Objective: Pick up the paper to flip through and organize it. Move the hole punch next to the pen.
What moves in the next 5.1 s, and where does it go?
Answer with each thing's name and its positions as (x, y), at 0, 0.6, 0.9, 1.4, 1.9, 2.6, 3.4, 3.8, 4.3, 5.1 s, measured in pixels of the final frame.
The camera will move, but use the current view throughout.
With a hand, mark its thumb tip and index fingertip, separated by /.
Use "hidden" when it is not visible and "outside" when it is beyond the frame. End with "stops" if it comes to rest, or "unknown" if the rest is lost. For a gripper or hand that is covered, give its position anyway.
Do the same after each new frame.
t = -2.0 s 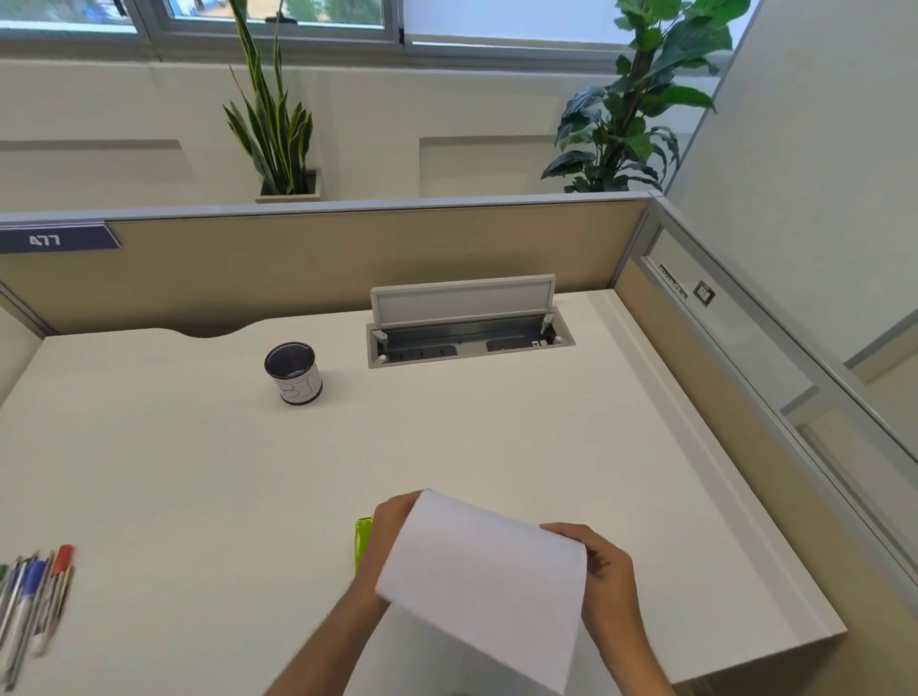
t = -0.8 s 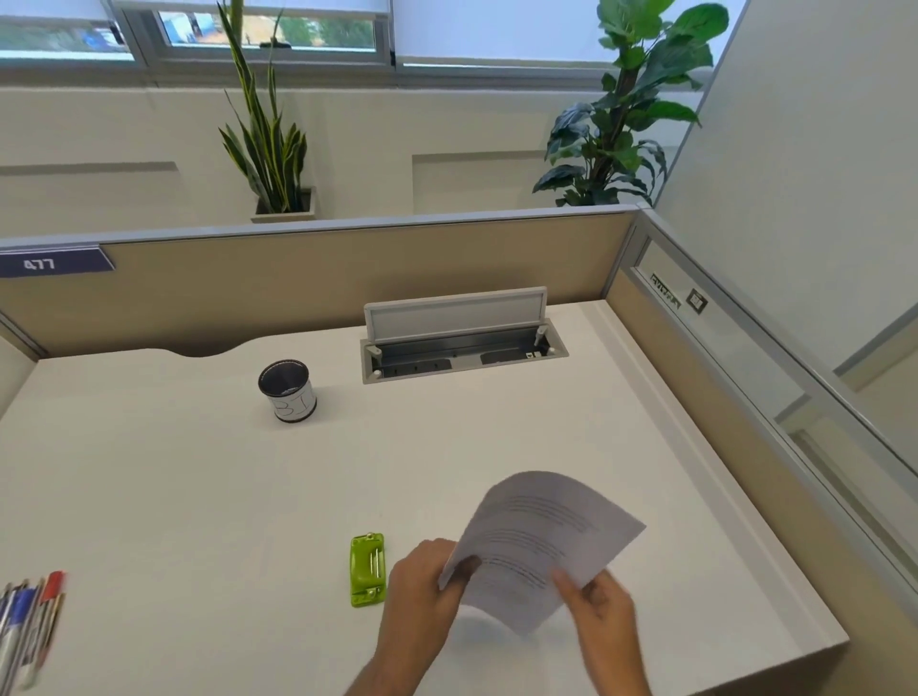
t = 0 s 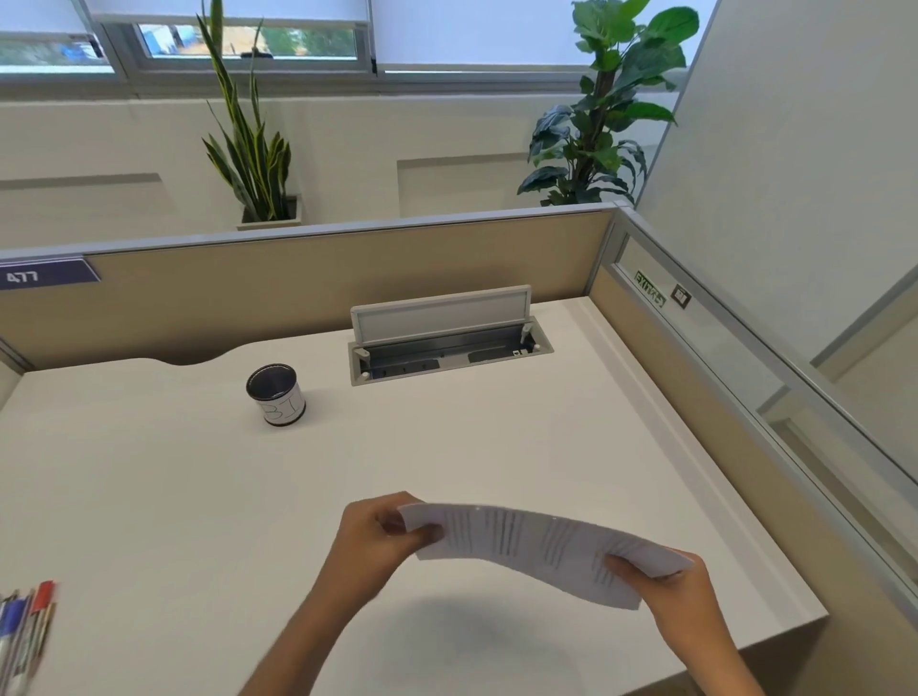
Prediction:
printed white paper: (534, 547) (513, 562) (501, 511) (538, 533) (566, 524) (625, 508) (606, 507) (603, 511) (608, 507) (603, 493)
left hand: (435, 535)/(434, 528) (444, 555)/(440, 544) (442, 540)/(435, 529) (448, 522)/(440, 495) (506, 508)/(505, 508) (589, 504)/(583, 505) (574, 503)/(570, 509) (570, 510)/(563, 515) (573, 504)/(565, 515) (372, 585)/(343, 530)
right hand: (609, 561)/(611, 564) (591, 578)/(594, 568) (575, 570)/(576, 553) (579, 549)/(577, 525) (616, 513)/(620, 499) (678, 474)/(679, 464) (657, 479)/(660, 470) (655, 485)/(658, 475) (669, 469)/(684, 489) (434, 578)/(433, 556)

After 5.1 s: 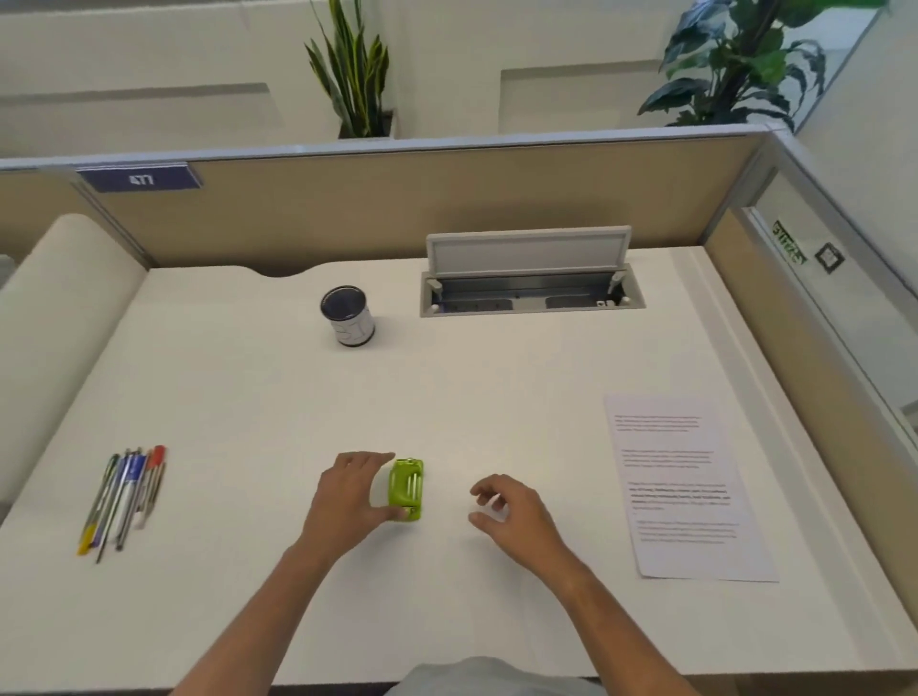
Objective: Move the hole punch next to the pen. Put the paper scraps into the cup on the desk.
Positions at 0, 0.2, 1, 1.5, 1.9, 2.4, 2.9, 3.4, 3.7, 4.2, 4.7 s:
green hole punch: (406, 489) (406, 489) (406, 489) (261, 476) (215, 476) (207, 484) stops
left hand: (412, 512)/(392, 456) (402, 513)/(392, 452) (391, 504)/(391, 462) (239, 497)/(242, 451) (194, 497)/(198, 451) (191, 505)/(182, 448) (349, 511)/(343, 462) (366, 496)/(354, 454) stops
right hand: (471, 520)/(473, 499) (422, 524)/(432, 468) (384, 520)/(399, 460) (224, 508)/(252, 452) (179, 505)/(210, 455) (194, 521)/(222, 432) (397, 521)/(422, 473) (396, 495)/(418, 464) (402, 467)/(424, 449) (407, 455)/(436, 433) (410, 467)/(415, 450)

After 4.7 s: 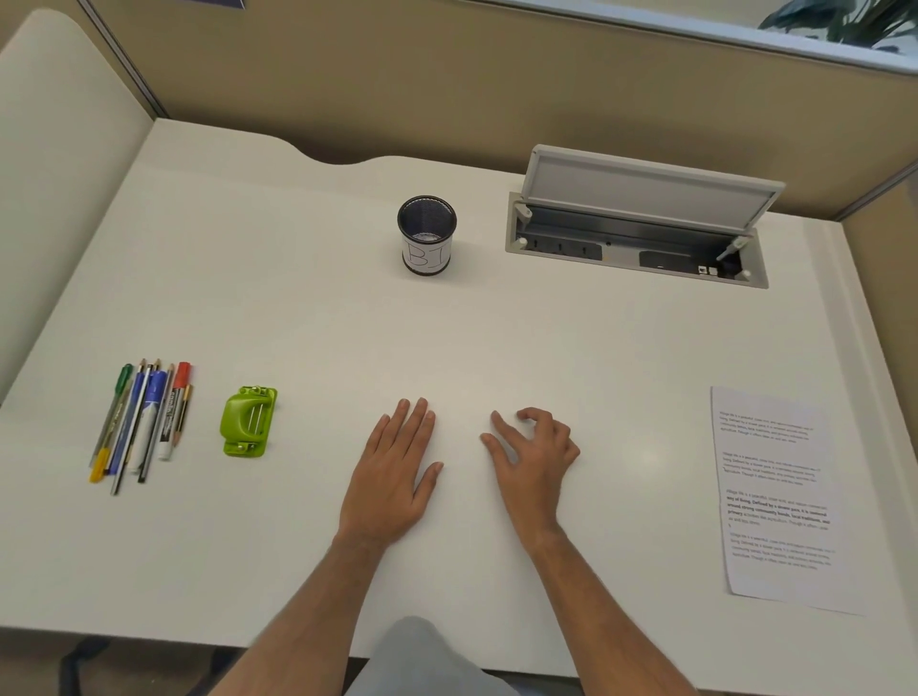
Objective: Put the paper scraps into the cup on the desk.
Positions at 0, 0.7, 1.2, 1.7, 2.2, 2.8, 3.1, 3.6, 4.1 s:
tiny white paper scraps: (497, 422) (497, 422) (490, 418) (489, 412) (485, 413) hidden hidden hidden (430, 218)
left hand: (433, 458)/(426, 410) (432, 457)/(428, 412) (430, 457)/(428, 412) (429, 457)/(427, 411) (430, 457)/(428, 412) (433, 459)/(429, 413) (423, 429)/(425, 389) (402, 252)/(382, 210) (395, 240)/(376, 206)
right hand: (488, 435)/(496, 417) (493, 428)/(502, 408) (491, 426)/(497, 418) (490, 418)/(493, 412) (498, 414)/(495, 421) (501, 412)/(494, 417) (523, 394)/(516, 399) (459, 218)/(454, 225) (438, 213)/(434, 215)

